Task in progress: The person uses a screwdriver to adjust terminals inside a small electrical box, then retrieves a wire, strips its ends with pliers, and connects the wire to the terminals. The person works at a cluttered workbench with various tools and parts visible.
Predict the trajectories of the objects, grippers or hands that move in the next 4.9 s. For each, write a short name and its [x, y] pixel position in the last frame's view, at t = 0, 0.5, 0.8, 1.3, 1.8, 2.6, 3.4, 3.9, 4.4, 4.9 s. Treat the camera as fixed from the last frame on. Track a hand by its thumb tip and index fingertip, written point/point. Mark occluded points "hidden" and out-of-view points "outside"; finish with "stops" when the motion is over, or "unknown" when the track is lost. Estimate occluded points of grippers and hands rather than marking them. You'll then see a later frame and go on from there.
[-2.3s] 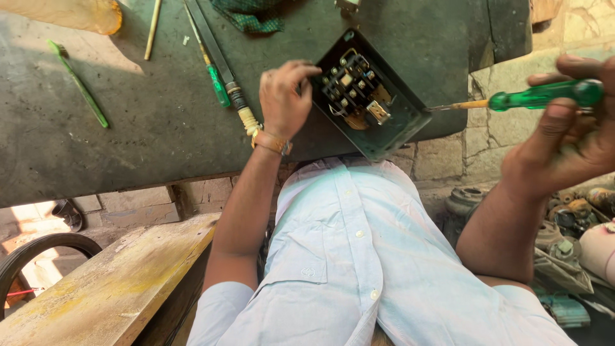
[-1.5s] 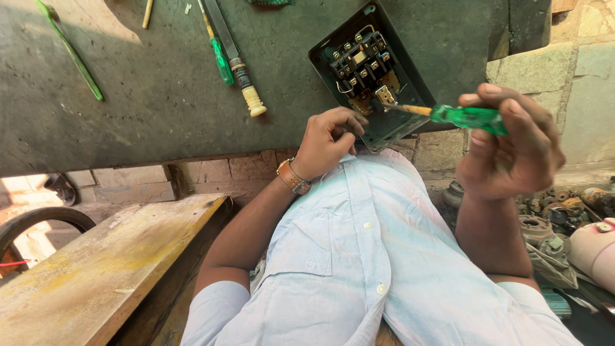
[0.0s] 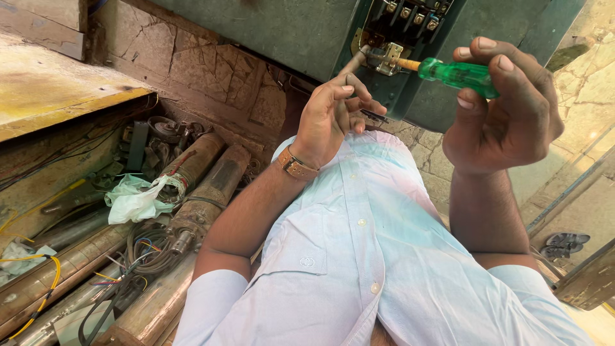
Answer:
green-handled screwdriver: [437, 70] [437, 65] [434, 62] [430, 62] [412, 71] [382, 63] [388, 51] [392, 53] [410, 45] [414, 57]
open dark electrical box: [396, 40] [397, 40] [397, 40] [397, 38] [398, 38] [402, 33] [400, 28] [403, 23] [398, 28] [404, 33]
left hand: [345, 86]/[366, 95] [347, 89]/[367, 90] [349, 90]/[364, 94] [349, 90]/[364, 96] [348, 91]/[359, 100] [349, 90]/[374, 89] [348, 91]/[371, 64] [346, 84]/[360, 86] [350, 90]/[360, 50] [348, 90]/[354, 41]
right hand: [470, 85]/[496, 59] [478, 81]/[510, 52] [473, 77]/[499, 50] [464, 77]/[488, 49] [423, 93]/[432, 80] [455, 80]/[428, 87] [454, 29]/[447, 23] [394, 71]/[415, 39] [425, 63]/[425, 38] [407, 65]/[429, 40]

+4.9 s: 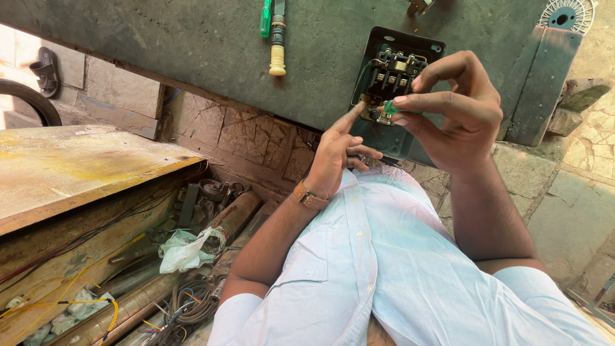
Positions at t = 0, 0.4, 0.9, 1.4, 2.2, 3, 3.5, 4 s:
green-handled screwdriver: [389, 108] [394, 103] [403, 105] [402, 182] [410, 326] outside outside outside
short bent white wire: [362, 77] [285, 51] hidden hidden hidden hidden hidden hidden
left hand: [357, 139]/[360, 103] [319, 119]/[309, 71] [313, 64]/[303, 27] [363, 117]/[372, 104] [393, 279]/[384, 269] outside/[420, 345] outside outside
right hand: [386, 113]/[396, 96] [397, 98]/[397, 86] [397, 115]/[398, 90] [385, 173]/[415, 175] outside outside outside outside

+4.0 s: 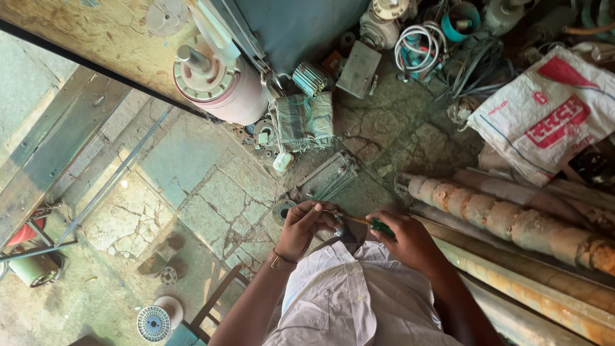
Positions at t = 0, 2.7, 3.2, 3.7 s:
green-handled screwdriver: [370, 223] [471, 2] outside outside
right hand: [371, 233]/[370, 219] outside/[466, 1] outside outside

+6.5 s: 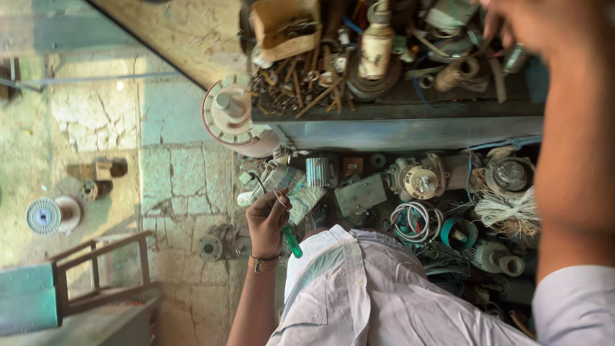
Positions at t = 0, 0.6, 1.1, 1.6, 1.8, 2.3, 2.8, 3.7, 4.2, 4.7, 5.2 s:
green-handled screwdriver: [282, 223] [345, 184] [361, 190] [327, 80] [363, 145] [356, 246] [295, 338] outside outside outside outside
short thin wire scrap: [278, 195] [369, 147] [382, 152] hidden hidden hidden hidden hidden hidden hidden hidden
long white wire: hidden [489, 120] [521, 132] [512, 138] [478, 125] [371, 207] [299, 299] outside outside outside outside
left hand: [283, 198]/[286, 191] [366, 164]/[367, 160] [384, 172]/[385, 168] outside [385, 82]/[388, 93] [371, 218]/[372, 207] [270, 308]/[267, 300] outside outside outside outside
right hand: [490, 10]/[485, 8] [513, 200]/[511, 191] [542, 216]/[541, 206] [536, 216]/[535, 205] [504, 219]/[501, 208] [440, 236]/[432, 226] [327, 295]/[325, 292] [271, 339]/[266, 339] outside outside outside

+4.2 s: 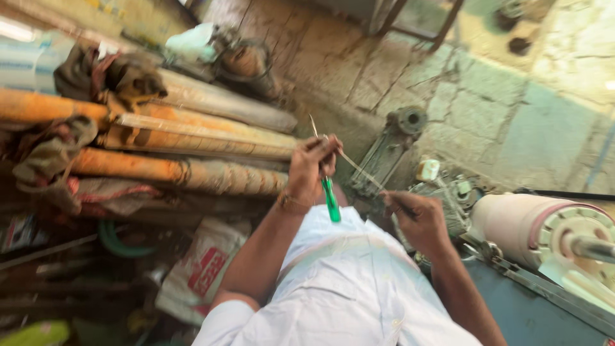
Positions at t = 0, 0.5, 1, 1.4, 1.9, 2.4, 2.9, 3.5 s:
green-handled screwdriver: [325, 179] [255, 79] outside outside outside outside outside outside
long white wire: [356, 167] [352, 72] outside outside outside outside outside outside
left hand: [331, 139]/[336, 145] [256, 42]/[259, 47] outside outside outside outside outside outside
right hand: [388, 200]/[383, 193] [380, 96]/[375, 97] [346, 15]/[344, 13] outside outside outside outside outside

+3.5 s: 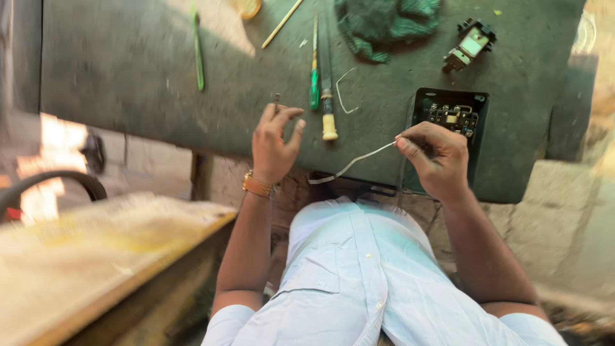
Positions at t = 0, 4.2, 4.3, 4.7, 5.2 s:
green-handled screwdriver: [277, 104] [244, 94] stops
long white wire: [356, 161] [306, 158] [309, 151] [341, 118] [301, 132]
pliers with red and yellow handles: hidden outside [607, 39] [609, 160] [584, 155]
left hand: [301, 122]/[299, 111] [306, 160]/[303, 157] [307, 154]/[306, 152] [335, 125]/[336, 120] [294, 136]/[295, 133]
right hand: [401, 140]/[400, 140] outside/[592, 2] [588, 26]/[586, 30] [591, 152]/[604, 159] outside

